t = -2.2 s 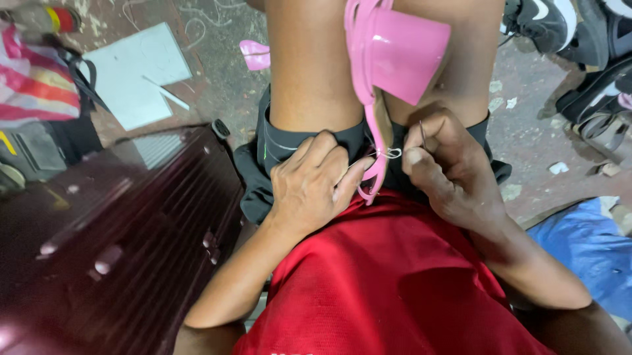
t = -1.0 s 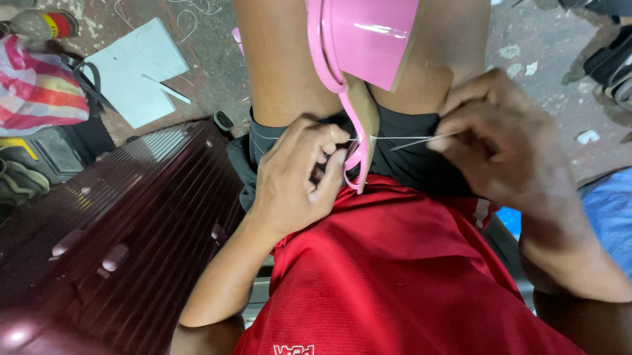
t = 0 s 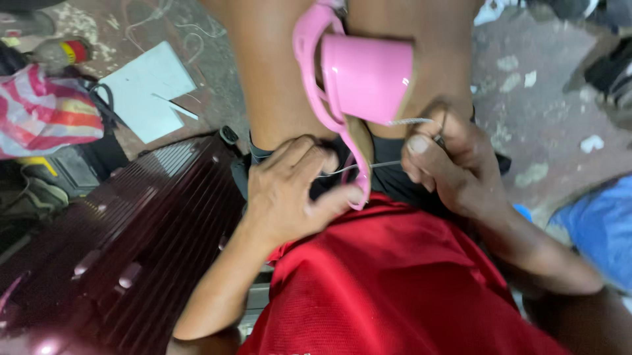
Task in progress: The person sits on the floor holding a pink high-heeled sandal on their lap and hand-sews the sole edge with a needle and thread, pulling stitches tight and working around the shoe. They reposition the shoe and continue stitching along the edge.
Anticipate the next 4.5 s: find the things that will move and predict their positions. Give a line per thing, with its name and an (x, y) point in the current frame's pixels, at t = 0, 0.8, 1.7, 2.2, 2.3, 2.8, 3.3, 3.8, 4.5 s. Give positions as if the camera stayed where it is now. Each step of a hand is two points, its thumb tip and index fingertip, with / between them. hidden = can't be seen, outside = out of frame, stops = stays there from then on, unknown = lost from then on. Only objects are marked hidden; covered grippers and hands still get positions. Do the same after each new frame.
pink high-heeled sandal: (351, 106) (349, 126) (369, 120) (382, 122) (382, 123) (398, 115) (391, 117) (387, 128) (383, 130)
sewing awl needle: (441, 128) (415, 170) (392, 189) (401, 183) (397, 183) (407, 180) (402, 180) (399, 184) (396, 184)
white sewing thread: (375, 165) (353, 176) (290, 175) (300, 163) (299, 164) (313, 173) (349, 172) (298, 158) (297, 160)
left hand: (365, 188)/(328, 169) (352, 214)/(341, 163) (383, 217)/(365, 173) (382, 209)/(374, 171) (383, 206)/(373, 171) (269, 163)/(276, 168) (352, 190)/(346, 173) (341, 184)/(349, 173) (357, 195)/(365, 183)
right hand: (416, 139)/(419, 152) (445, 190)/(431, 168) (423, 203)/(391, 180) (424, 194)/(406, 179) (418, 195)/(406, 182) (424, 183)/(412, 173) (421, 181)/(411, 173) (418, 192)/(403, 180) (415, 192)/(404, 179)

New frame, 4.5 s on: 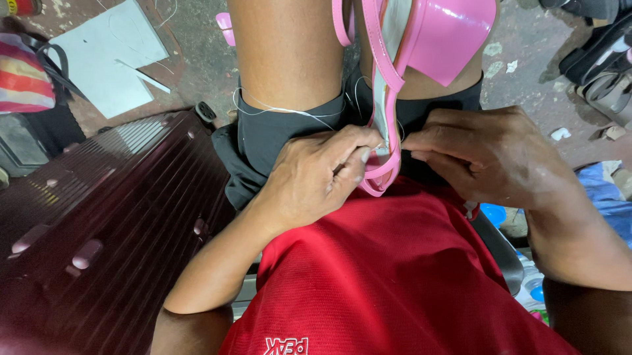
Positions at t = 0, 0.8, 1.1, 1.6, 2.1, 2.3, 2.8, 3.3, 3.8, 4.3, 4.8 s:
pink high-heeled sandal: (397, 79) (394, 74) (395, 71) (378, 63) (370, 60) (368, 59) (365, 65) (366, 66) (371, 62) stops
sewing awl needle: (403, 147) (412, 144) (412, 143) (424, 149) (402, 141) (393, 141) (385, 146) (420, 151) (424, 147) (465, 203) hidden
white sewing thread: (296, 113) (299, 108) (296, 99) (308, 106) (290, 95) (290, 92) (330, 129) (347, 134) (378, 144) (397, 155) (297, 100)
left hand: (364, 155)/(374, 140) (368, 151)/(375, 144) (393, 170)/(367, 119) (403, 153)/(402, 130) (355, 140)/(358, 122) (341, 150)/(344, 118) (318, 149)/(325, 103) (327, 136)/(343, 101) (387, 160)/(400, 84) (374, 153)/(367, 79) (387, 179)/(393, 86)
right hand: (422, 156)/(412, 140) (410, 153)/(456, 148) (414, 144)/(471, 146) (420, 156)/(478, 151) (385, 128)/(386, 113) (381, 127)/(390, 122) (380, 121)/(380, 109) (399, 160)/(399, 159) (391, 156)/(394, 138) (453, 197)/(447, 190) (377, 156)/(398, 154)

